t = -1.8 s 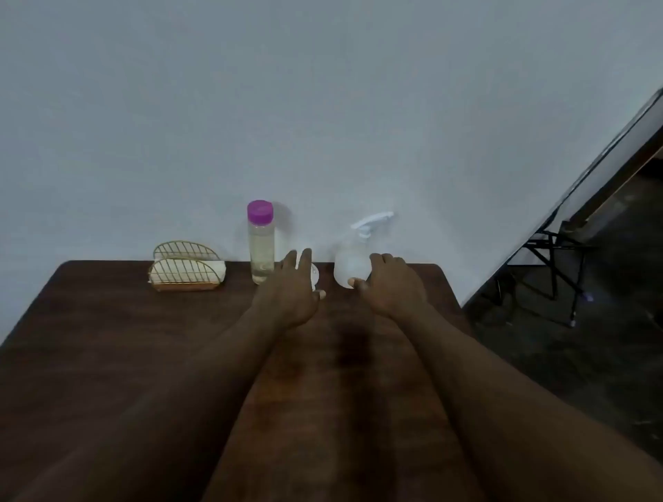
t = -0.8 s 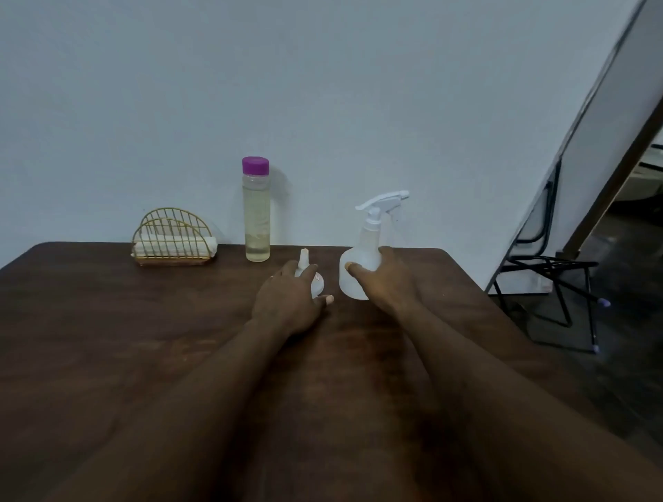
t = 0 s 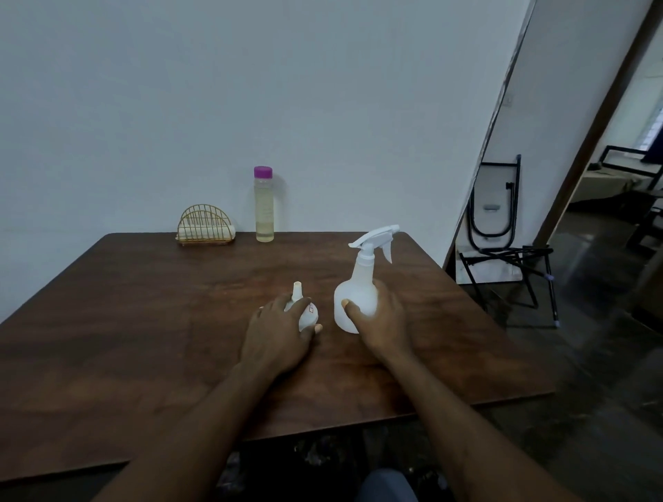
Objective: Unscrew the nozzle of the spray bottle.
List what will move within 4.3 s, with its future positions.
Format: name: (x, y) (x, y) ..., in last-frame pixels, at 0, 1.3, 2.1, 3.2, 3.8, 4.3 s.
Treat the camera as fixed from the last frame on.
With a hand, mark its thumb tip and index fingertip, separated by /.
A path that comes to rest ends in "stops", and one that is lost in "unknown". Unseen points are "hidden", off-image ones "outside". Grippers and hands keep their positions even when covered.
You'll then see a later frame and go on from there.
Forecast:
left hand: (319, 322)/(308, 295) (375, 306)/(355, 274) (374, 307)/(350, 266) (376, 313)/(348, 268) stops
right hand: (345, 301)/(368, 285) (362, 283)/(367, 278) (356, 256)/(368, 255) (356, 259)/(367, 255) (351, 258)/(365, 256) (358, 258)/(363, 251)

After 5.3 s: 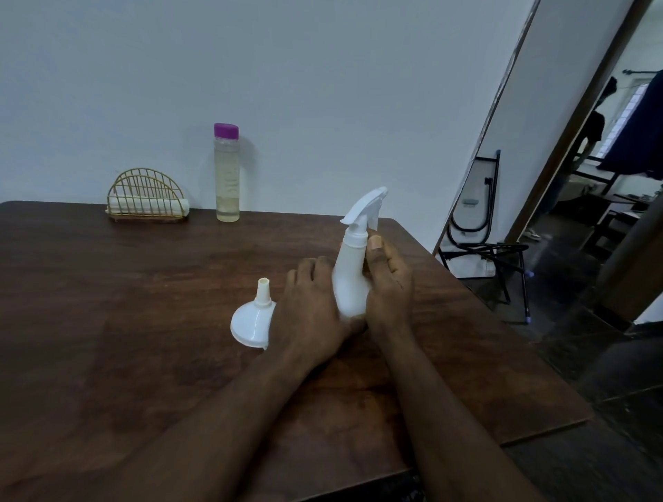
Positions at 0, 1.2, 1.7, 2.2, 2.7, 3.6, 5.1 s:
white spray bottle body: (350, 287) (325, 276) (325, 276) (324, 279) (328, 276) (332, 280) (330, 269)
white trigger nozzle with tube: (364, 209) (339, 217) (343, 219) (345, 220) (351, 219) (380, 167) outside
left hand: (370, 315)/(332, 262) (348, 304)/(308, 251) (351, 300)/(311, 248) (354, 300)/(310, 246) (352, 305)/(310, 256) (352, 310)/(313, 259) (348, 302)/(312, 252)
right hand: (371, 237)/(355, 236) (331, 231)/(328, 223) (324, 229)/(322, 222) (315, 232)/(325, 227) (329, 224)/(327, 224) (347, 181)/(341, 176) (441, 104)/(436, 112)

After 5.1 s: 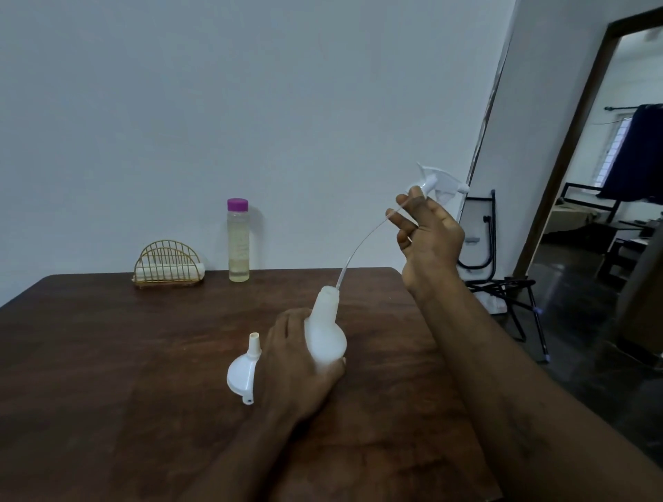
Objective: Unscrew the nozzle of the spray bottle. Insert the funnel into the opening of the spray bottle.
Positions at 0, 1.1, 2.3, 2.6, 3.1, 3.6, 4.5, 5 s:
white spray bottle body: (325, 335) (323, 338) (322, 345) (309, 355) (304, 352) (304, 352) (309, 347) (309, 343)
white trigger nozzle with tube: (437, 184) (415, 225) (360, 342) stops
white plastic funnel: (246, 371) (246, 371) (246, 371) (246, 371) (268, 367) (274, 317) (353, 249) (344, 256)
left hand: (346, 361)/(312, 315) (342, 359)/(303, 314) (348, 359)/(306, 313) (314, 349)/(282, 317) (260, 338)/(249, 335) (242, 328)/(240, 327) (331, 367)/(297, 304) (325, 367)/(299, 312)
right hand: (410, 191)/(407, 195) (393, 231)/(390, 239) (354, 290)/(373, 306) (335, 307)/(353, 308) (303, 362)/(320, 349) (272, 350)/(263, 369) (374, 257)/(377, 256) (363, 257)/(360, 254)

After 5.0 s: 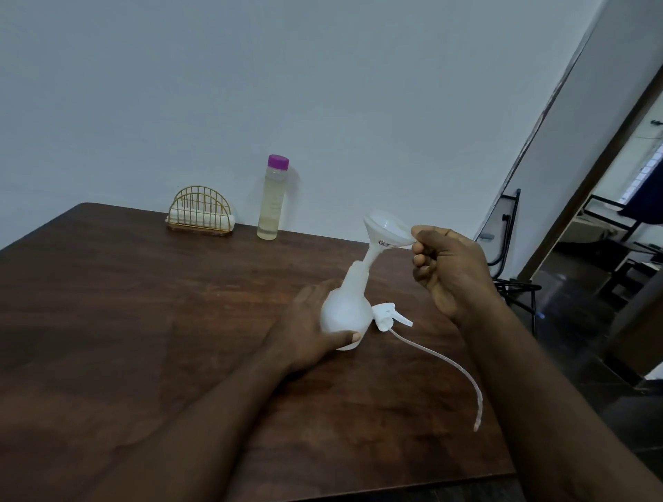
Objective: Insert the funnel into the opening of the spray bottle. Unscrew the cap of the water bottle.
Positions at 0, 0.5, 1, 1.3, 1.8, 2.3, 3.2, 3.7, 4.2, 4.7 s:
white plastic funnel: (386, 232) (379, 230) (370, 247) stops
gold wire napkin holder with napkins: (200, 212) (200, 212) (200, 212) (200, 212) (200, 212) (200, 212) (200, 212) (200, 212) (202, 217) (161, 283)
clear water bottle: (272, 204) (272, 204) (272, 204) (272, 204) (272, 204) (272, 204) (272, 204) (272, 201) (261, 209) (241, 273)
purple bottle cap: (278, 162) (278, 162) (278, 162) (278, 162) (278, 162) (278, 162) (278, 162) (276, 162) (265, 165) (245, 208)
left hand: (356, 334)/(335, 279) (354, 333)/(334, 279) (353, 329)/(331, 276) (353, 331)/(332, 276) (353, 329)/(334, 277) (353, 330)/(331, 277) (241, 252)/(232, 232) (184, 212)/(154, 192) (174, 219)/(181, 223) (118, 284)/(125, 288)
right hand: (413, 236)/(410, 232) (408, 229)/(405, 222) (392, 252)/(392, 248) (398, 232)/(393, 245) (373, 260)/(400, 226) (365, 257)/(396, 230) (243, 268)/(252, 255) (250, 218)/(288, 216) (242, 229)/(264, 225) (216, 305)/(241, 284)

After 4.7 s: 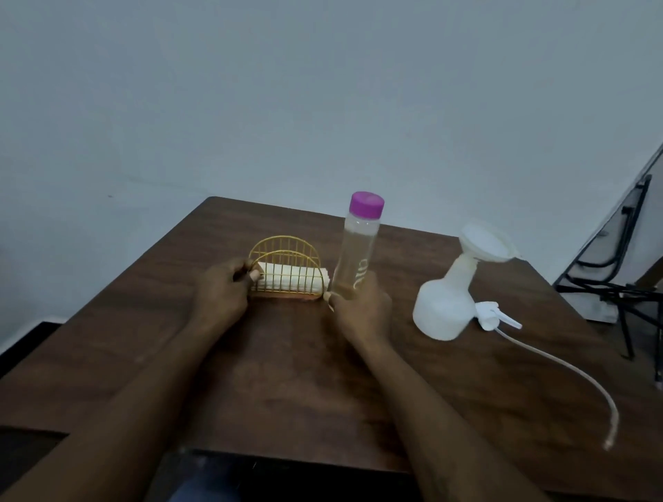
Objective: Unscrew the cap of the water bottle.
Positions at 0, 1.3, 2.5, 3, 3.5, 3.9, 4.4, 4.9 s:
gold wire napkin holder with napkins: (287, 270) (276, 296) stops
clear water bottle: (352, 265) (387, 296) (382, 295) (383, 296) (383, 301) (387, 300) stops
purple bottle cap: (366, 205) (403, 234) (406, 235) (402, 233) (404, 239) (402, 234) stops
left hand: (255, 268)/(261, 273) (403, 310)/(380, 284) (402, 311)/(379, 267) (399, 308)/(380, 271) (403, 315)/(380, 273) stops
right hand: (330, 293)/(350, 274) (375, 330)/(384, 305) (382, 226)/(415, 221) (396, 230)/(404, 225) (374, 243)/(406, 223) (396, 241)/(399, 223) (400, 241)/(416, 212) (404, 243)/(413, 218)

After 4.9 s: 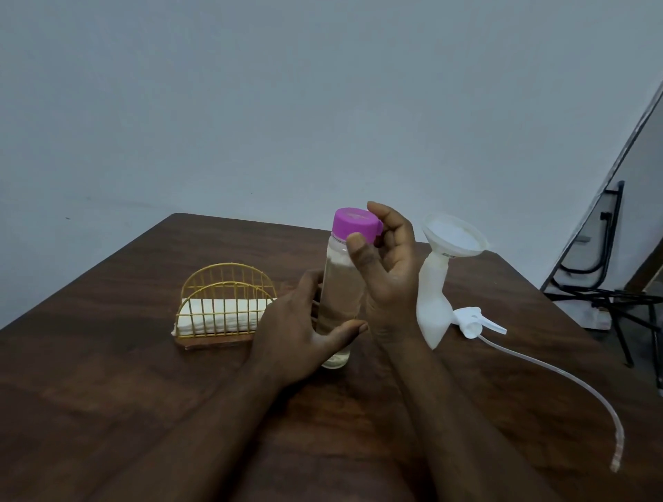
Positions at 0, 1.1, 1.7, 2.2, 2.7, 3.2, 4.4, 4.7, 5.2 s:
clear water bottle: (342, 298) (342, 298) (342, 298) (342, 298) (346, 293) (324, 285) (301, 274) (299, 273) (315, 280)
purple bottle cap: (355, 225) (353, 223) (353, 225) (354, 223) (371, 210) (375, 221) (335, 298) (332, 312) (337, 326)
left hand: (366, 322)/(337, 274) (368, 322)/(335, 273) (366, 321)/(337, 277) (369, 322)/(337, 274) (368, 322)/(337, 276) (349, 305)/(317, 276) (326, 293)/(291, 265) (325, 290)/(288, 263) (339, 299)/(306, 264)
right hand: (357, 234)/(371, 210) (375, 233)/(374, 214) (341, 237)/(382, 200) (359, 231)/(379, 206) (371, 223)/(386, 196) (376, 229)/(378, 222) (316, 307)/(325, 288) (313, 318)/(312, 291) (338, 286)/(342, 276)

